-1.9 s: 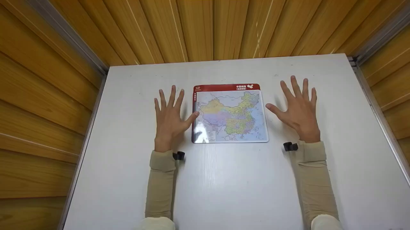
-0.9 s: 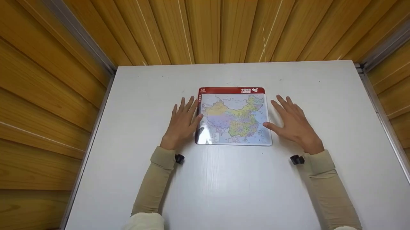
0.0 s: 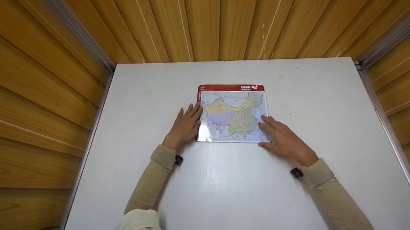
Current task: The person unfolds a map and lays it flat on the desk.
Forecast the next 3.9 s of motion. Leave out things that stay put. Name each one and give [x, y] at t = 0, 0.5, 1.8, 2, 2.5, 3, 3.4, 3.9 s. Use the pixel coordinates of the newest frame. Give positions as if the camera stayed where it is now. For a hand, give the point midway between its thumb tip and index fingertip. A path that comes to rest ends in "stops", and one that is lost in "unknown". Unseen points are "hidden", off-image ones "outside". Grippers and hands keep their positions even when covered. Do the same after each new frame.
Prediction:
left hand: [204, 116] [206, 120] [210, 131] [211, 134] [214, 141] [218, 148] [218, 146] [204, 125]
right hand: [263, 136] [264, 135] [265, 121] [265, 118] [262, 113] [259, 109] [256, 111] [248, 137]

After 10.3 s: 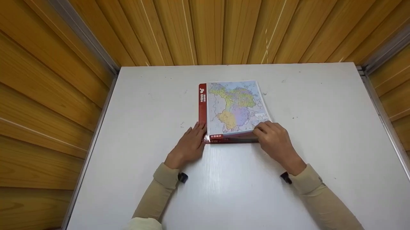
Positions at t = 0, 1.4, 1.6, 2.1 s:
folding laminated map of China: [234, 111] [253, 102] [251, 102] [247, 104]
left hand: [210, 134] [209, 136] [205, 137] [200, 140]
right hand: [260, 132] [308, 118] stops

